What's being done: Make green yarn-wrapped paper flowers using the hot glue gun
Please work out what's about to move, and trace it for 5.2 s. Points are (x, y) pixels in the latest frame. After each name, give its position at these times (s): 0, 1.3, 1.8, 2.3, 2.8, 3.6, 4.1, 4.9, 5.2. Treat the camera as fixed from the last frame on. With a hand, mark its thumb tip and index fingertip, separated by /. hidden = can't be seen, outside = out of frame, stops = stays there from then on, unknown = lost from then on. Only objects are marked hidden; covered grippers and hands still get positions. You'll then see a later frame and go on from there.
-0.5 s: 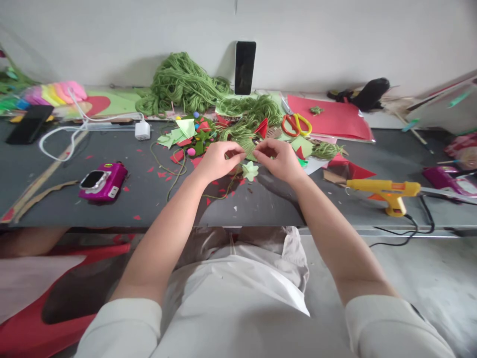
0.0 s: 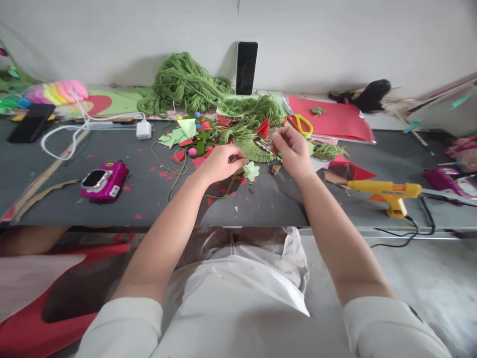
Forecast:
green yarn strand: (179, 175) (179, 173) (182, 169) (182, 170) (184, 172) (181, 173) (212, 203) stops
left hand: (248, 163)/(244, 165) (254, 155)/(246, 167) (173, 113)/(177, 118) (169, 116)/(164, 111) (145, 164)/(158, 151) (155, 144)/(152, 145) (188, 207)/(197, 202) (182, 171)/(184, 175) (181, 161)/(181, 166)
right hand: (274, 133)/(275, 142) (250, 158)/(253, 161) (289, 124)/(294, 134) (291, 134)/(292, 139) (342, 115)/(339, 120) (307, 122)/(309, 128) (247, 173)/(251, 175) (252, 162)/(256, 164) (254, 155)/(257, 157)

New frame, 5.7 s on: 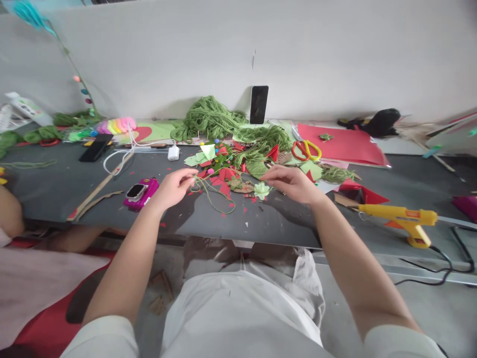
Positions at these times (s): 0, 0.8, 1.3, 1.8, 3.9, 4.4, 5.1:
green yarn strand: (221, 210) (239, 173) (253, 172) (251, 175) (265, 122) (219, 195) (190, 204)
left hand: (195, 180)/(197, 174) (244, 152)/(241, 152) (260, 162)/(257, 157) (262, 167)/(257, 162) (137, 189)/(132, 189) (140, 216)/(139, 218) (292, 163)/(287, 160)
right hand: (267, 182)/(260, 182) (254, 160)/(256, 158) (261, 161)/(264, 156) (259, 163)/(263, 161) outside/(390, 43) (319, 130)/(322, 137) (287, 151)/(285, 153)

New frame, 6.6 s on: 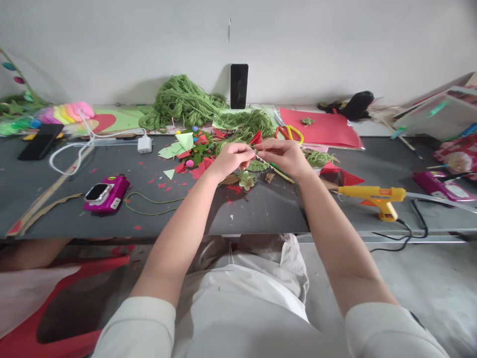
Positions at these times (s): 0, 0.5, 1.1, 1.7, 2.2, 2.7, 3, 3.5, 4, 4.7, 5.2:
green yarn strand: (167, 206) (167, 206) (226, 118) (216, 107) (265, 22) (256, 47) (210, 126) (212, 159) (213, 165) (256, 157) (252, 155)
left hand: (259, 155)/(252, 162) (263, 156)/(256, 166) (206, 103)/(202, 128) (190, 95)/(182, 103) outside outside (149, 83)/(145, 90) (157, 169)/(159, 168) (160, 173)/(162, 178) (266, 153)/(264, 155) (257, 151)/(250, 158)
right hand: (259, 156)/(255, 150) (266, 140)/(269, 144) (315, 116)/(311, 128) (304, 123)/(302, 133) (257, 162)/(260, 162) (262, 161)/(263, 161) (271, 148)/(278, 149) (272, 155)/(277, 154) (272, 156)/(275, 147) (258, 154)/(263, 149) (262, 150)/(258, 143)

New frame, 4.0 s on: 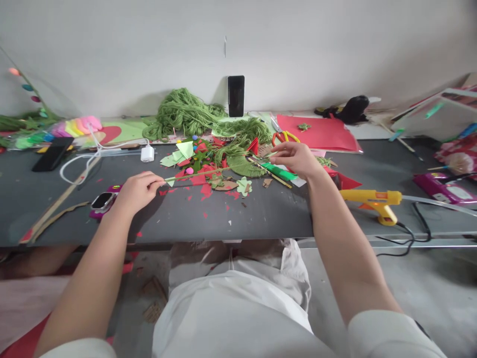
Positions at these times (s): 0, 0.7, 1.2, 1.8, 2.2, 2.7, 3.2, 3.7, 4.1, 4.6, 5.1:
green yarn strand: (212, 172) (252, 164) (248, 162) (248, 165) (250, 165) (273, 182) (273, 179) (269, 175) (273, 182) (274, 186) (271, 184)
yellow hot glue gun: (375, 201) (375, 201) (375, 201) (375, 201) (375, 201) (375, 201) (375, 201) (375, 201) (375, 201) (365, 190) (308, 185)
left hand: (162, 181)/(164, 185) (262, 160)/(260, 162) (252, 159)/(247, 165) (254, 163)/(250, 169) (253, 161)/(249, 169) (272, 186)/(270, 191) (268, 183)/(265, 191) (264, 177)/(264, 181) (270, 182)/(268, 189) (268, 184)/(268, 190) (266, 184)/(265, 188)
right hand: (268, 162)/(271, 153) (254, 162)/(259, 156) (257, 157)/(254, 151) (252, 159)/(255, 163) (253, 154)/(257, 160) (275, 179)/(280, 186) (277, 179)/(282, 185) (275, 172)/(277, 177) (300, 203)/(312, 216) (349, 199)/(353, 196) (303, 199)/(310, 197)

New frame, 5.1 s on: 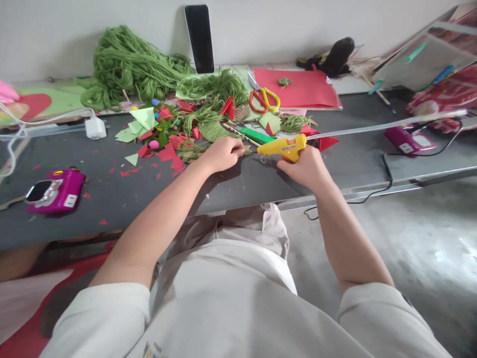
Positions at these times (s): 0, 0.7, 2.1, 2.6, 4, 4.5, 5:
green yarn strand: (247, 152) (247, 153) (247, 151) (236, 138) (225, 130) (193, 137) (192, 133)
yellow hot glue gun: (285, 147) (282, 146) (284, 145) (331, 155) (313, 147) stops
left hand: (243, 153)/(242, 157) (242, 154)/(241, 158) (241, 148)/(240, 153) (233, 139)/(230, 146) (227, 129)/(225, 137) (186, 126)/(188, 135) (192, 123)/(195, 131)
right hand: (281, 163)/(287, 161) (280, 162)/(286, 157) (286, 162)/(288, 158) (319, 164)/(331, 168) (314, 169)/(315, 172) (203, 119)/(205, 122) (191, 127)/(198, 129)

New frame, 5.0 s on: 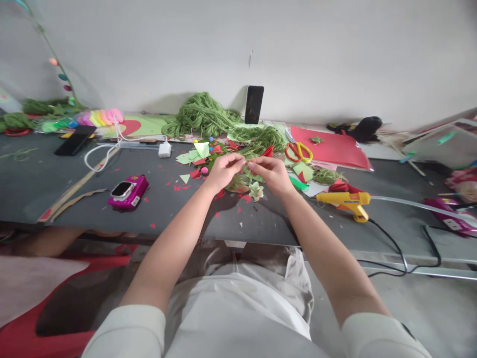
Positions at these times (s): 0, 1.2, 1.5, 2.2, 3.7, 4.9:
green yarn strand: (244, 168) (247, 172) (251, 169) (252, 150) (255, 154) (245, 152)
left hand: (248, 161)/(246, 166) (251, 169)/(246, 177) (254, 170)/(248, 178) (220, 153)/(213, 162) (230, 166)/(225, 177) (200, 154)/(200, 154)
right hand: (248, 165)/(249, 166) (251, 167)/(253, 168) (256, 160)/(257, 165) (304, 136)/(302, 148) (294, 141)/(292, 147) (296, 142)/(294, 148)

